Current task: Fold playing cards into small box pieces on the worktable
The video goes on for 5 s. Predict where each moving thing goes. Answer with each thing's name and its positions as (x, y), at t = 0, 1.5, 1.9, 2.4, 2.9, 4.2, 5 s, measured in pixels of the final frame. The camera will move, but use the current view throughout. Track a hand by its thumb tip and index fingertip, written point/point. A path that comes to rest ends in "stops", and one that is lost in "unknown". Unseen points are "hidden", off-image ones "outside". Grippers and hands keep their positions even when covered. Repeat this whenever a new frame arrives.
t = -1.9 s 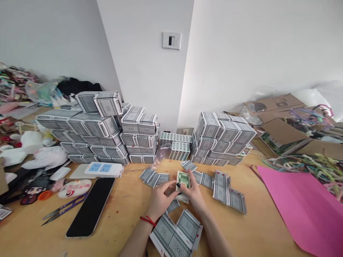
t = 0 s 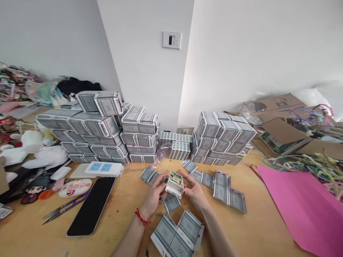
green playing card box: (175, 183) (183, 177) (183, 180) (186, 179) (188, 178) (196, 176) (186, 182)
deck of playing cards: hidden hidden hidden hidden (173, 191) (175, 184) (172, 179)
left hand: (167, 182)/(171, 176) (170, 186)/(176, 184) (167, 185)/(172, 187) (172, 187)/(175, 177) (177, 193)/(180, 180) (171, 185)/(173, 178) (171, 187)/(174, 186)
right hand: (182, 192)/(180, 174) (189, 178)/(194, 165) (189, 180)/(191, 167) (195, 181)/(198, 168) (198, 177)/(194, 169) (210, 173)/(199, 171) (197, 176)/(192, 176)

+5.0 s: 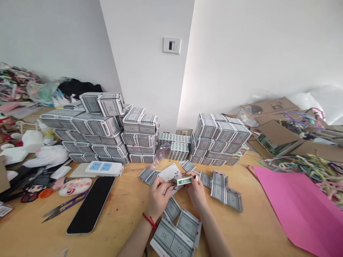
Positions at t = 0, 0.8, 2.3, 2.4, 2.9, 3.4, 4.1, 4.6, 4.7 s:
green playing card box: (184, 181) (193, 175) (184, 180) (182, 181) (177, 181) (176, 184) (180, 179) (174, 189) (173, 191)
left hand: (170, 186)/(172, 185) (155, 183)/(162, 178) (162, 180)/(162, 178) (166, 183)/(167, 182) (164, 185)/(170, 180) (171, 192)/(177, 181) (169, 187)/(172, 183) (169, 182)/(161, 175) (170, 183)/(163, 178)
right hand: (195, 176)/(190, 175) (206, 172)/(194, 171) (193, 176)/(187, 176) (191, 176)/(186, 177) (185, 180)/(182, 178) (184, 180)/(181, 180) (188, 176)/(180, 183) (178, 187)/(176, 176) (176, 190)/(174, 177)

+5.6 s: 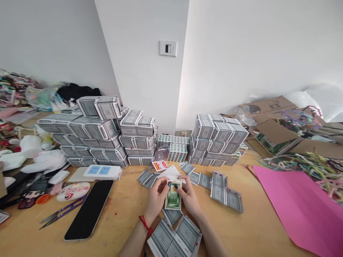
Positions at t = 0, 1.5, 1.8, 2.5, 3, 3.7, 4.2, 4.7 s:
green playing card box: (173, 196) (170, 199) (168, 198) (169, 200) (167, 203) (169, 198) stops
right hand: (177, 187)/(179, 181) (179, 184)/(179, 187) (175, 189)/(174, 184) (177, 185)/(175, 184) (175, 188)/(176, 189) (174, 190)/(174, 183) (176, 189)/(177, 186) (178, 187)/(177, 185)

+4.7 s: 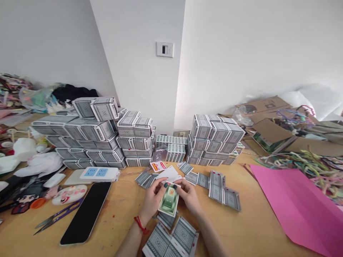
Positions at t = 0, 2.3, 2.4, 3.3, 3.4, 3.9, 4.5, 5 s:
green playing card box: (169, 199) hidden (239, 148) stops
red and yellow printed card: (158, 166) (158, 166) (158, 166) (158, 166) (158, 166) (156, 167) (182, 175) (177, 185)
left hand: (165, 186)/(167, 180) (167, 186)/(169, 189) (167, 186)/(169, 189) (166, 185)/(168, 187) (163, 183)/(165, 183) (153, 178)/(156, 178) (137, 178)/(140, 174) (150, 183)/(149, 173)

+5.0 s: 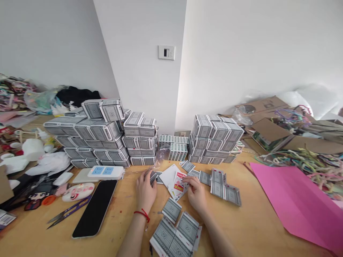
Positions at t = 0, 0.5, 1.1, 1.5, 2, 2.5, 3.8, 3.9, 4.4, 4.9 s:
deck of playing cards: (171, 178) (171, 178) (174, 176) (175, 175) (177, 170) stops
red and yellow printed card: (181, 181) (183, 184) (193, 179) (189, 182) (184, 184) (183, 180) (179, 182) stops
joker playing card: hidden hidden (179, 177) (173, 181) (169, 178) (167, 173) (174, 185) stops
folded grey card piece: (154, 177) (156, 179) (147, 181) (145, 180) stops
left hand: (154, 180)/(153, 170) (162, 181)/(162, 172) (171, 188)/(171, 175) (173, 191)/(171, 175) (169, 186)/(173, 179) (161, 180)/(162, 179) (168, 183)/(168, 177) (169, 183)/(168, 178) (168, 184)/(170, 179) (165, 182)/(169, 179)
right hand: (190, 188)/(182, 184) (179, 192)/(183, 174) (195, 176)/(197, 177) (192, 178)/(193, 183) (187, 180)/(186, 182) (189, 179)/(188, 181) (180, 183)/(175, 184) stops

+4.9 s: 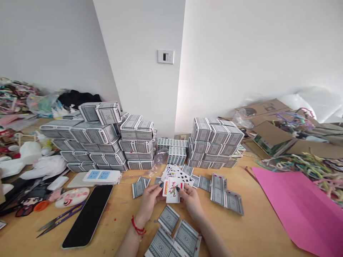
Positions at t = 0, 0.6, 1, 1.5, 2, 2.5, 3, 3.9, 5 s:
left hand: (163, 187)/(167, 184) (167, 189)/(171, 186) (169, 189)/(171, 185) (170, 189)/(172, 185) (171, 190)/(172, 185) (170, 190)/(170, 188) (168, 189)/(167, 194) (168, 186)/(167, 198) (169, 189)/(168, 197)
right hand: (178, 188)/(176, 189) (179, 187)/(177, 187) (178, 188)/(177, 189) (178, 188)/(178, 191) (180, 190)/(176, 190) (179, 190)/(177, 192) (178, 192)/(175, 192) (175, 193)/(175, 196) (180, 190)/(176, 192)

